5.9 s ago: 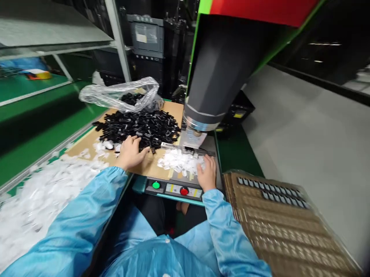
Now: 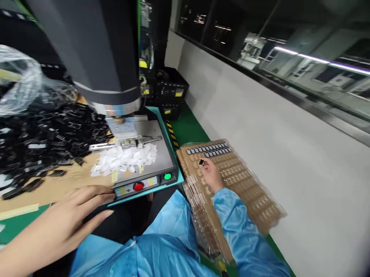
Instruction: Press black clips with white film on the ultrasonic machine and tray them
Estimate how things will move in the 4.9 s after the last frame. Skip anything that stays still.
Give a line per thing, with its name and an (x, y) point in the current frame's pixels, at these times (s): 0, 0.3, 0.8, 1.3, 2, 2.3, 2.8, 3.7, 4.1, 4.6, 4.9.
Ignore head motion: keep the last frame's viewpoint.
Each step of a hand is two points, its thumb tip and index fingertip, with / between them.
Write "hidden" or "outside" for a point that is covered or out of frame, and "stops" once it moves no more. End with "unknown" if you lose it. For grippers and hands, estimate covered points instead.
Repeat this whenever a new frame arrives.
black clip with white film: (202, 162) (168, 152) hidden hidden hidden hidden (158, 142) stops
white film piece: hidden hidden hidden hidden hidden hidden (136, 153) (108, 152) (118, 144) hidden hidden
white film piece: hidden hidden hidden hidden hidden hidden (144, 152) (137, 147) (130, 141) hidden hidden
left hand: (109, 213)/(118, 200) (134, 212)/(140, 202) (138, 203)/(142, 197) (137, 193)/(141, 188) (137, 178)/(137, 175) (137, 180)/(137, 176) (139, 155)/(140, 150) (106, 155)/(107, 157) (116, 146)/(119, 146) (125, 145)/(125, 145) (115, 149)/(116, 145)
right hand: (196, 165)/(195, 159) (172, 155)/(165, 151) (154, 150)/(147, 146) (157, 146)/(149, 142) (153, 153)/(148, 146) (155, 152)/(150, 149) (143, 154)/(143, 156) (139, 148)/(134, 145) (134, 144)/(129, 141) (131, 148)/(127, 140) (130, 146)/(129, 141)

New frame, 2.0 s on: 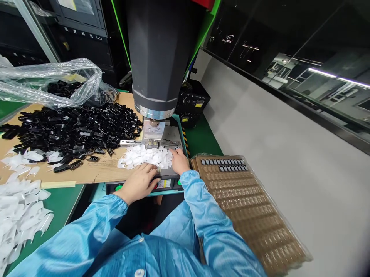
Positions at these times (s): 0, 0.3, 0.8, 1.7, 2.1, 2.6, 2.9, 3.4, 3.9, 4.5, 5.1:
black plastic clip: hidden hidden hidden hidden hidden hidden hidden hidden (143, 150) (161, 143) hidden
white film piece: hidden hidden (160, 155) (137, 149) (146, 143) hidden hidden hidden hidden hidden hidden
white film piece: hidden hidden (166, 156) (161, 149) (156, 143) hidden hidden hidden hidden hidden hidden
left hand: (158, 178)/(157, 175) (157, 180)/(158, 177) (164, 157)/(164, 153) (135, 151)/(135, 153) (144, 145)/(146, 146) (151, 146)/(151, 146) (144, 147)/(144, 144) (90, 158)/(99, 155) (99, 160)/(102, 159) (143, 144)/(144, 142) (151, 147)/(150, 143)
right hand: (173, 158)/(169, 150) (174, 157)/(171, 154) (165, 157)/(165, 158) (162, 151)/(159, 147) (159, 146)/(155, 142) (155, 149)/(154, 141) (156, 148)/(155, 142) (110, 151)/(114, 144) (142, 154)/(137, 146) (162, 145)/(160, 142) (155, 148)/(155, 143)

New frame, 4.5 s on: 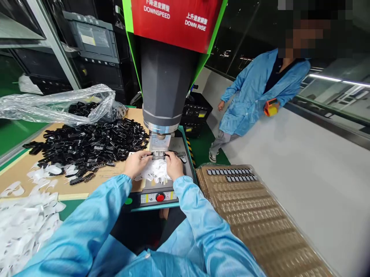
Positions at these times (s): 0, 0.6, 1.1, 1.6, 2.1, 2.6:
left hand: (150, 156)/(150, 154) (157, 160)/(156, 155) stops
right hand: (167, 157)/(165, 154) (161, 160)/(160, 155) (161, 162)/(161, 156) stops

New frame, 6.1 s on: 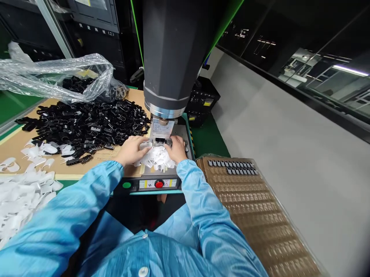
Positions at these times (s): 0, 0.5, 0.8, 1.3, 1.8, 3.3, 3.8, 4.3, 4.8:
black plastic clip: (158, 140) (158, 139) (153, 147) (162, 174) (153, 175) hidden hidden hidden hidden
black plastic clip: (166, 141) (166, 140) (171, 147) (169, 174) (172, 173) (229, 172) (227, 173) hidden hidden
left hand: (150, 148)/(149, 143) (159, 141)/(159, 138) (155, 152)/(152, 145) (162, 182)/(161, 171) (153, 175)/(155, 170) (163, 207)/(159, 216) (155, 221)/(147, 228) (155, 221)/(149, 227) (155, 219)/(151, 224)
right hand: (166, 145)/(168, 138) (163, 141)/(165, 137) (171, 150)/(170, 144) (167, 178)/(169, 167) (173, 174)/(172, 164) (227, 173)/(228, 169) (226, 174)/(228, 173) (220, 173)/(221, 168) (220, 172)/(221, 168)

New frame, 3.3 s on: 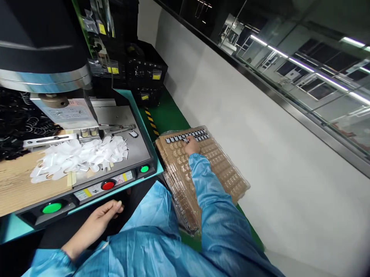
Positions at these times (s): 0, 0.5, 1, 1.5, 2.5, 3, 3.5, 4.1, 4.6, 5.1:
white film piece: hidden hidden hidden hidden hidden hidden hidden (92, 157) (73, 144) (88, 130)
white film piece: hidden hidden hidden hidden hidden hidden (119, 153) (124, 148) (116, 137) (100, 129)
left hand: (121, 202)/(121, 212) (119, 218)/(115, 227) (120, 217)/(116, 225) (119, 215)/(118, 221) (120, 213)/(120, 216) (97, 172)/(103, 166) (103, 162)/(108, 160) (91, 158)/(92, 157) (75, 145)/(76, 142) (87, 135)/(91, 132)
right hand: (184, 143)/(185, 139) (184, 144)/(186, 142) (180, 145)/(180, 140) (179, 143)/(180, 140) (171, 140)/(170, 136) (125, 158)/(119, 152) (119, 155)/(116, 151) (125, 149)/(120, 146) (117, 141)/(114, 139) (102, 135)/(98, 132)

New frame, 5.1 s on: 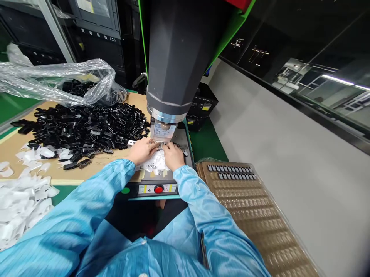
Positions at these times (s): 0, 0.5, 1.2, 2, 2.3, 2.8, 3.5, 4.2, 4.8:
black plastic clip: hidden hidden hidden (88, 164) (87, 175) (148, 144) (153, 144) (158, 144) hidden
black plastic clip: hidden hidden hidden hidden (101, 160) (166, 148) (165, 147) (165, 145) hidden
left hand: (158, 148)/(159, 146) (157, 149)/(157, 148) (139, 154)/(142, 146) (85, 169)/(88, 163) (86, 175)/(92, 171) (147, 147)/(148, 143) (158, 148)/(158, 144) (124, 185)/(124, 162) (137, 178)/(126, 158)
right hand: (166, 150)/(163, 147) (166, 153)/(162, 145) (162, 153)/(158, 145) (92, 165)/(87, 161) (104, 162)/(101, 158) (169, 151)/(166, 145) (165, 149)/(162, 143) (189, 186)/(189, 169) (176, 176)/(183, 160)

